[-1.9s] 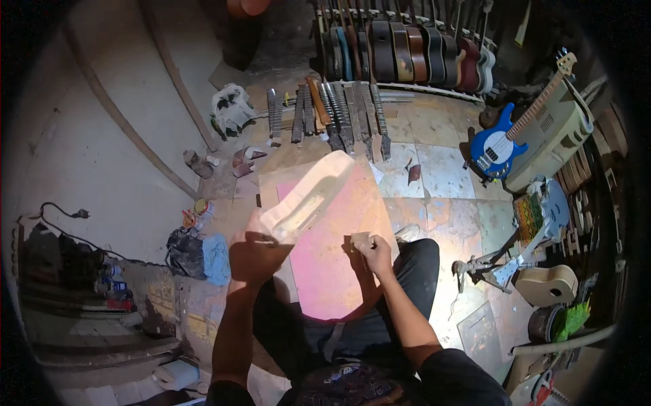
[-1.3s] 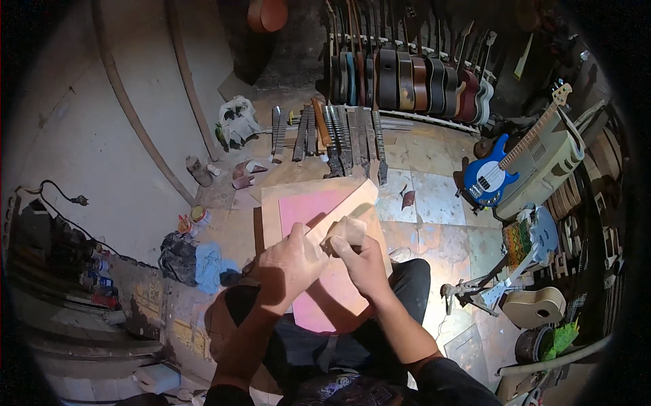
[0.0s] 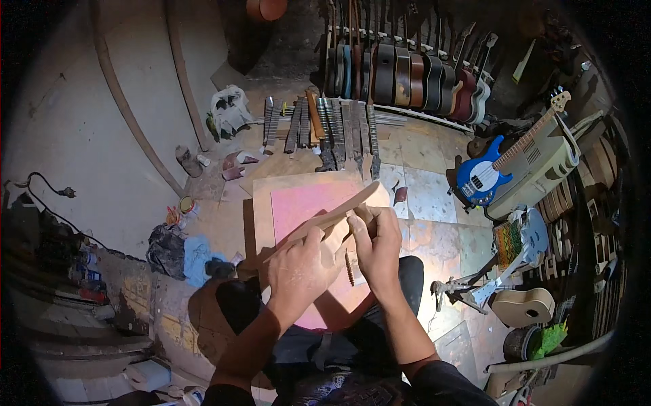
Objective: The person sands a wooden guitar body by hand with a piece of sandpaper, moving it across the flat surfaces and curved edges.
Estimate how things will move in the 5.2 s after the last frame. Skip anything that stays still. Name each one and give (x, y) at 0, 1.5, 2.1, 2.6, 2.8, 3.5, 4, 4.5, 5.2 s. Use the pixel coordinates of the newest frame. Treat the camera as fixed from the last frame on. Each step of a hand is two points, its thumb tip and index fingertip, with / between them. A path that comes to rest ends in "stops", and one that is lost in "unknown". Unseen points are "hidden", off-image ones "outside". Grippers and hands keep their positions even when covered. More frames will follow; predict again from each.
unfinished wooden guitar body: (331, 223) (332, 226) (332, 228) (333, 227) (332, 227) (339, 227) (337, 223) (331, 205) (324, 191)
small piece of sandpaper: (363, 215) (356, 224) (373, 204) (376, 203) (378, 201) (380, 202) (390, 241) hidden hidden
left hand: (340, 253)/(315, 237) (343, 256)/(319, 240) (341, 255)/(318, 238) (341, 255)/(318, 239) (341, 256)/(318, 239) (344, 253)/(322, 240) (333, 253)/(309, 238) (325, 235)/(298, 219) (311, 226)/(284, 201)
right hand: (349, 224)/(357, 218) (354, 221)/(362, 218) (353, 218)/(363, 213) (351, 219)/(362, 216) (359, 211)/(370, 209) (360, 213)/(367, 206) (381, 254)/(380, 228) (358, 229)/(352, 184) (326, 252)/(321, 207)

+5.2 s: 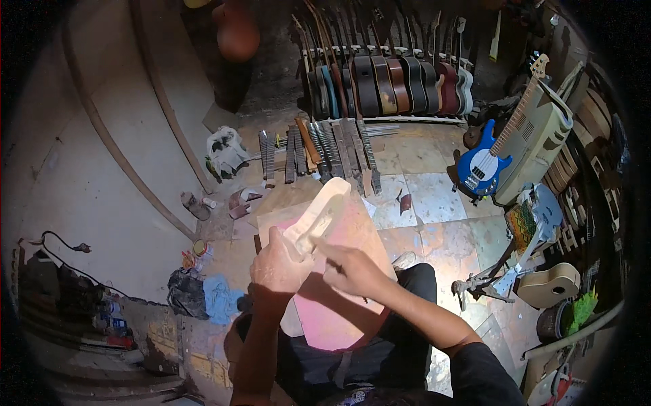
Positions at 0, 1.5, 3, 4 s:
unfinished wooden guitar body: (315, 219) (308, 187) (316, 197) (313, 211)
left hand: (308, 255)/(280, 235) (297, 197)/(285, 170) (309, 241)/(279, 224) (293, 252)/(275, 241)
right hand: (327, 276)/(315, 234) (319, 196)/(319, 157) (338, 193)/(342, 155) (341, 202)/(341, 164)

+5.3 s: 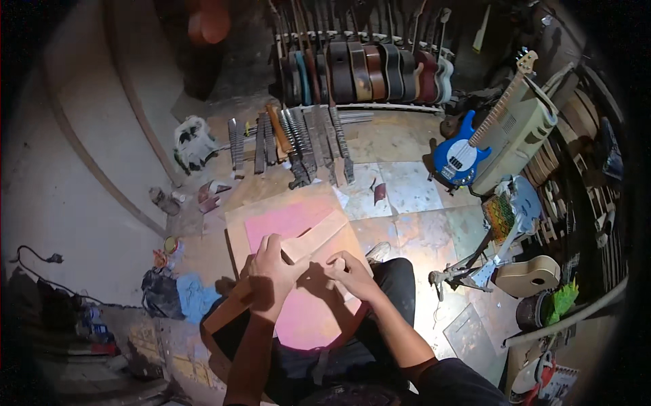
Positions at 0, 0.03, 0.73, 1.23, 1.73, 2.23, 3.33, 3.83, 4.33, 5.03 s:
unfinished wooden guitar body: (303, 247) (306, 245) (302, 243) (301, 252) (299, 260) (301, 268) stops
small piece of sandpaper: (335, 264) (338, 262) (315, 249) (321, 251) (318, 258) (310, 256) (303, 269) (298, 259) (294, 259) (300, 272)
left hand: (304, 258)/(280, 244) (306, 256)/(282, 242) (300, 247)/(280, 233) (309, 254)/(288, 240) (314, 267)/(288, 250) (310, 273)/(294, 257) (309, 271)/(295, 260) (307, 267)/(298, 255) stops
right hand: (327, 272)/(328, 260) (325, 269)/(330, 257) (309, 262)/(315, 244) (312, 266)/(325, 246) (325, 268)/(321, 248) (322, 278)/(306, 256) (320, 295)/(304, 266) (318, 292)/(298, 266) (316, 293)/(294, 266) (316, 297)/(294, 272)

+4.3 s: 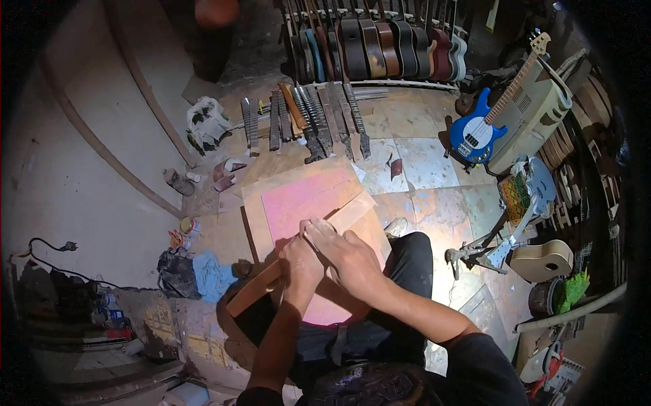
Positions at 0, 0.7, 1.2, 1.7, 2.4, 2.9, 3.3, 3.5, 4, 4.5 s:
unfinished wooden guitar body: (313, 240) (314, 240) (313, 240) (320, 233) (321, 231) (316, 234) (316, 229) (316, 231) (298, 221) (264, 217)
small piece of sandpaper: (311, 229) (318, 242) (315, 238) (350, 213) (355, 195) (351, 206) (355, 204) (356, 199) (372, 215) hidden
left hand: (322, 236)/(312, 227) (324, 234)/(310, 225) (322, 236)/(309, 227) (333, 240)/(307, 221) (333, 239)/(307, 221) (327, 242)/(302, 223) (327, 239)/(301, 221) (324, 241)/(298, 224) (296, 231)/(273, 218) (218, 206)/(217, 206)
right hand: (333, 264)/(311, 236) (333, 269)/(311, 242) (334, 263)/(312, 237) (354, 235)/(341, 213) (360, 221)/(347, 197) (356, 226)/(345, 205) (356, 232)/(345, 204) (358, 228)/(343, 203) (370, 227)/(368, 206) (338, 277)/(350, 238)

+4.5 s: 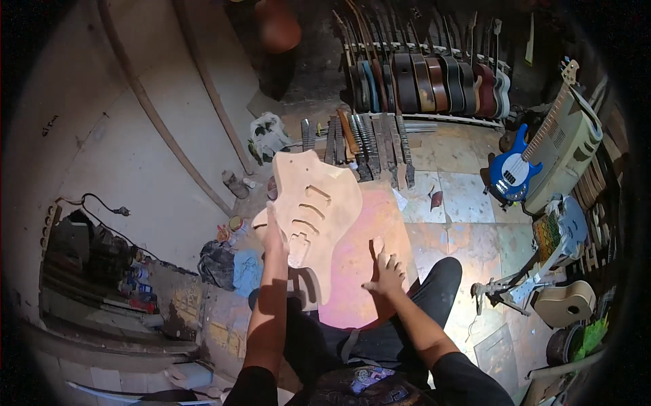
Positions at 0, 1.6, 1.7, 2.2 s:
unfinished wooden guitar body: (308, 215) (344, 232) stops
left hand: (271, 202)/(270, 203) (270, 299)/(267, 302) (262, 301)/(259, 305) (403, 278)/(396, 281)
right hand: (365, 287)/(383, 253) (464, 386)/(462, 390) (464, 378)/(461, 382) outside

